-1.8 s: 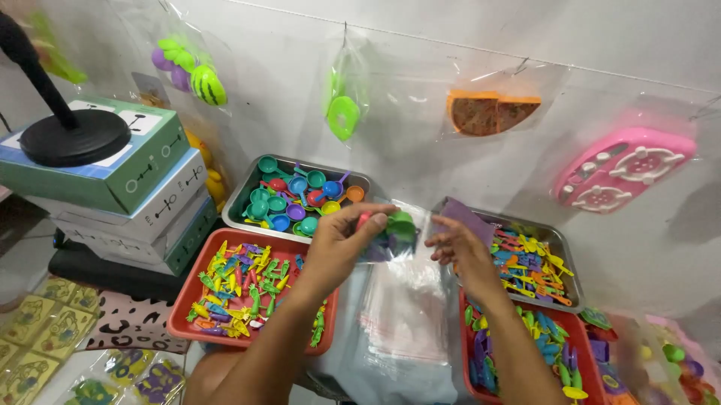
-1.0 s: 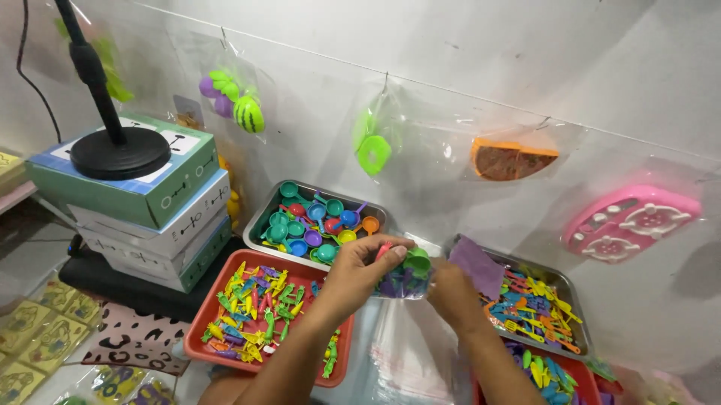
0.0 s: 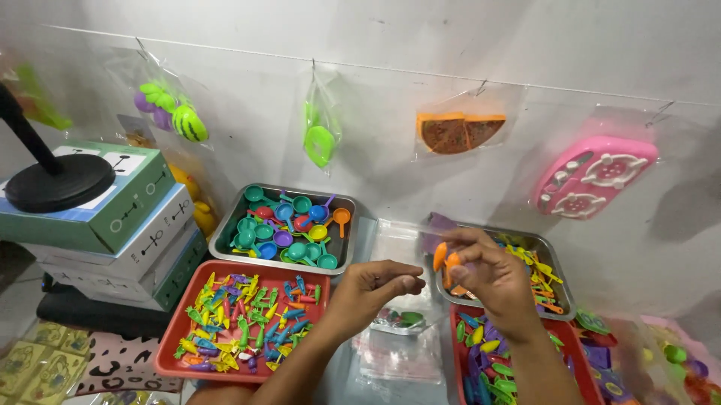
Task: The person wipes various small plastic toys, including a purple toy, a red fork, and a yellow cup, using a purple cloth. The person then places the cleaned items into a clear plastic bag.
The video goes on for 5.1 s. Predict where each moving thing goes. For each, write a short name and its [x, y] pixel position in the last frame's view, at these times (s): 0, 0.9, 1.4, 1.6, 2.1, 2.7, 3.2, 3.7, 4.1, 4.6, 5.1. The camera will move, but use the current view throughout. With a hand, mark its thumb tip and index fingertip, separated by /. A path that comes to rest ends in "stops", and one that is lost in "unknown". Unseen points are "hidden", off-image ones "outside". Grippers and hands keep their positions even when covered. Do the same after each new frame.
clear plastic bag of colorful toys: [399, 313] [406, 318] [404, 323] [402, 330] [398, 331] [401, 330] [399, 325] [400, 325] [399, 316] [394, 316] [407, 309]
pair of small orange toy pieces: [446, 261] [464, 267] [449, 285] [442, 284] [431, 273] [463, 269] [443, 272] [437, 286] [428, 272] [429, 265] [451, 260]
left hand: [412, 285]/[419, 273] [428, 308]/[433, 298] [422, 302]/[424, 293] [420, 303]/[425, 285] [419, 293]/[420, 280] [425, 313]/[419, 300] [420, 305]/[413, 292] [423, 303]/[420, 282] [414, 286]/[410, 267] [412, 284]/[407, 248] [420, 295]/[423, 286]
right hand: [452, 275]/[452, 269] [480, 281]/[474, 275] [465, 298]/[459, 294] [464, 298]/[455, 292] [446, 290]/[438, 283] [481, 273]/[475, 270] [464, 292]/[457, 283] [460, 304]/[450, 300] [441, 299]/[464, 212] [413, 286]/[410, 280] [438, 282]/[438, 276]

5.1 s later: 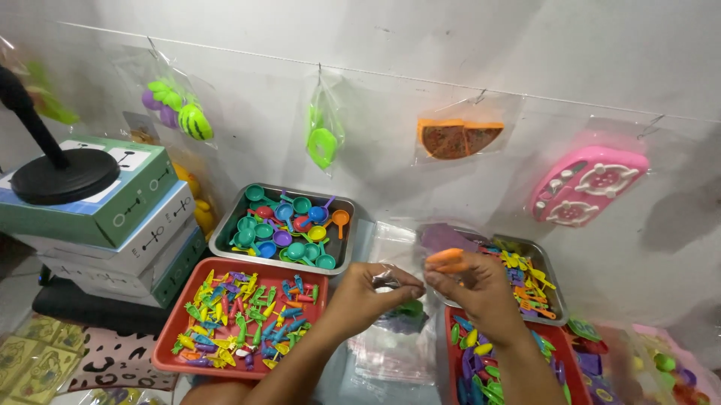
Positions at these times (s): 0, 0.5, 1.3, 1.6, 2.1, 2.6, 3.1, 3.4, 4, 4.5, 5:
pair of small orange toy pieces: [446, 261] [410, 263] [410, 259] [410, 256] [405, 262] [398, 264] stops
left hand: [415, 295]/[419, 286] [410, 287]/[410, 279] [407, 290]/[404, 279] [406, 288]/[404, 276] [395, 270]/[400, 250] [392, 268]/[391, 252] [381, 260]/[385, 249] [387, 269]/[389, 248] [386, 262]/[385, 260] [394, 279]/[391, 256] [394, 278]/[390, 253]
right hand: [433, 283]/[434, 276] [424, 283]/[423, 274] [424, 284]/[424, 280] [425, 282]/[424, 279] [418, 299]/[418, 277] [415, 298]/[415, 276] [408, 298]/[408, 277] [409, 295]/[408, 278] [415, 290]/[417, 272] [421, 285]/[419, 272] [420, 284]/[420, 269]

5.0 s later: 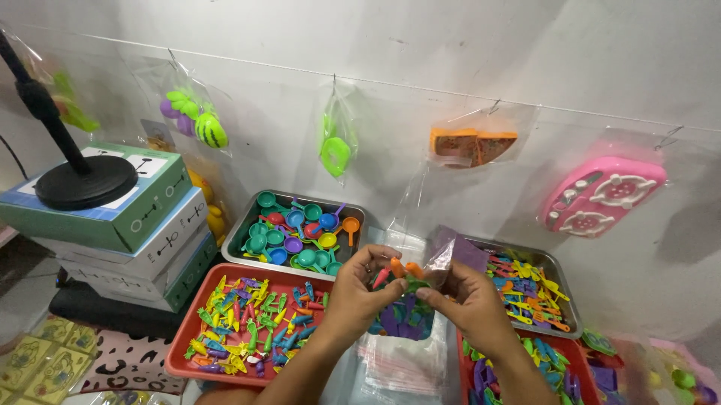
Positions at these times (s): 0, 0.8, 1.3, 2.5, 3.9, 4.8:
pair of small orange toy pieces: [406, 269] [411, 274] [415, 277] [415, 280] [420, 283] [419, 272]
left hand: [404, 287]/[400, 262] [397, 280]/[397, 277] [399, 276]/[405, 267] [412, 313]/[418, 269] [416, 314]/[414, 289] [404, 274]/[407, 268]

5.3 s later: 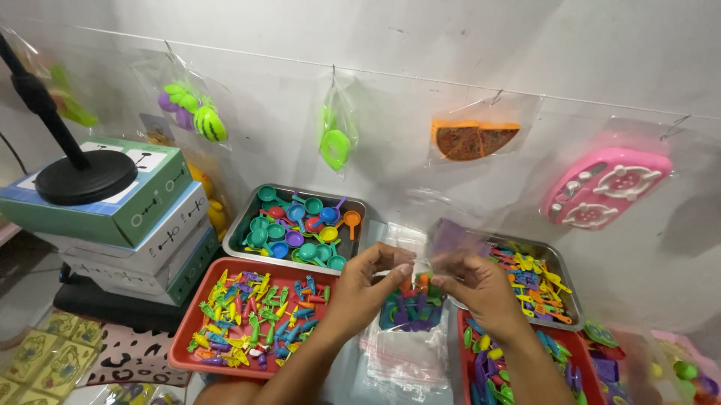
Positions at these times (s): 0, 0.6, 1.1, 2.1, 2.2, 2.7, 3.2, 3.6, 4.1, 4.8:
clear plastic bag of colorful toys: [412, 303] [411, 296] [412, 289] [409, 287] [408, 288] [431, 282] [416, 278] [411, 270] [415, 267] [423, 275]
pair of small orange toy pieces: [416, 282] [411, 289] [409, 284] [406, 282] [405, 283] [428, 282] [419, 258] [410, 250] [408, 259] [425, 252]
left hand: [408, 273]/[410, 261] [403, 267]/[408, 255] [401, 263]/[405, 258] [404, 264]/[398, 262] [403, 263]/[397, 261] [429, 307]/[426, 261] [418, 279]/[410, 252] [409, 267]/[401, 250] [420, 290]/[408, 268] [417, 294]/[391, 286]
right hand: [437, 285]/[435, 268] [443, 274]/[436, 268] [450, 273]/[444, 263] [450, 275]/[447, 268] [450, 275]/[453, 270] [469, 268]/[477, 262] [443, 301]/[452, 237] [431, 298]/[435, 259] [434, 294]/[448, 242] [434, 305]/[432, 259]

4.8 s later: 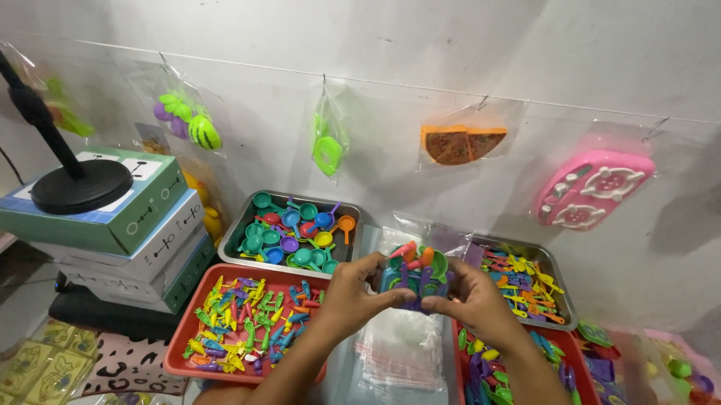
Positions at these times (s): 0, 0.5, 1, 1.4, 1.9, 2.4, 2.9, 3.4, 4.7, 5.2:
clear plastic bag of colorful toys: [416, 278] [420, 282] [415, 293] [404, 287] [396, 293] [396, 295] [387, 281] [354, 290] outside outside
pair of small orange toy pieces: [418, 255] [421, 256] [409, 266] [396, 261] [391, 258] [386, 256] [382, 254] [344, 270] hidden hidden
left hand: [410, 296]/[384, 289] [413, 297]/[404, 286] [406, 292]/[415, 268] [398, 279]/[407, 263] [408, 294]/[416, 271] [410, 297]/[419, 274] [383, 273]/[383, 249] [350, 314]/[346, 279] outside outside
right hand: [428, 308]/[425, 262] [435, 303]/[428, 273] [431, 312]/[421, 284] [394, 317]/[422, 241] [377, 326]/[388, 260] [378, 328]/[392, 260] [411, 288]/[407, 276] [427, 286]/[408, 267] unknown

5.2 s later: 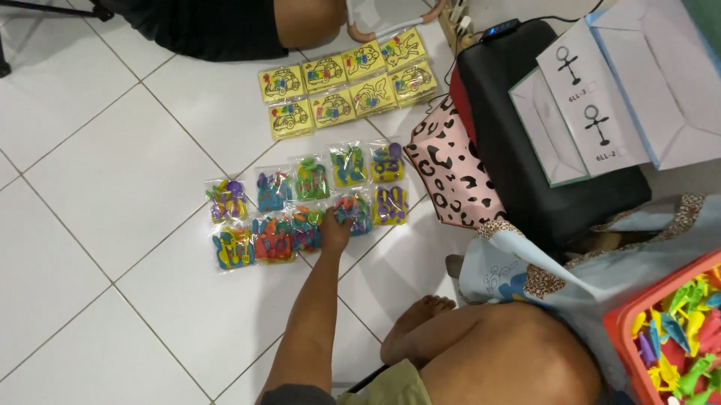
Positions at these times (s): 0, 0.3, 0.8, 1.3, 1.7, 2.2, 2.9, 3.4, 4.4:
left hand: [352, 219]/[336, 209] [358, 220]/[342, 202] [473, 170]/[483, 145] outside outside outside [622, 398]/[636, 382] outside outside

